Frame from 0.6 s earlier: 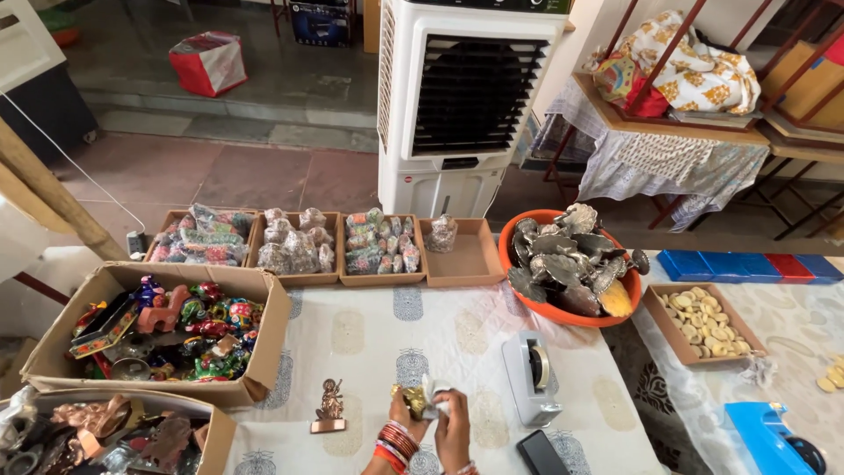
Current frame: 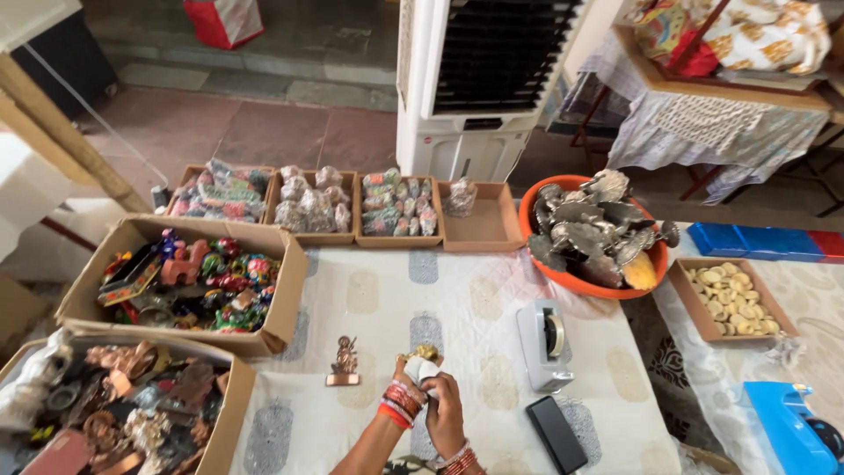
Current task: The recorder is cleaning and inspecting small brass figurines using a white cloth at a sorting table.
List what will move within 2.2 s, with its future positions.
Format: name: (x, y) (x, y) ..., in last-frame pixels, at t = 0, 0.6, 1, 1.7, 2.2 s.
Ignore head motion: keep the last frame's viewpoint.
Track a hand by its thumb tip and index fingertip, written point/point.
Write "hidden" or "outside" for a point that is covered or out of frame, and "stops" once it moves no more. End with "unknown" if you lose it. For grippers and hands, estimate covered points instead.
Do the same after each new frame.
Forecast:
white cloth: (421, 372) (433, 373) (425, 375) (427, 366) (450, 378)
left hand: (399, 357)/(432, 353) (408, 360)/(442, 354) (402, 353)/(436, 346) (410, 346)/(427, 354) (415, 349)/(426, 352)
right hand: (430, 390)/(427, 383) (441, 383)/(438, 378) (431, 387)/(428, 384) (426, 387)/(423, 369) (452, 381)/(450, 368)

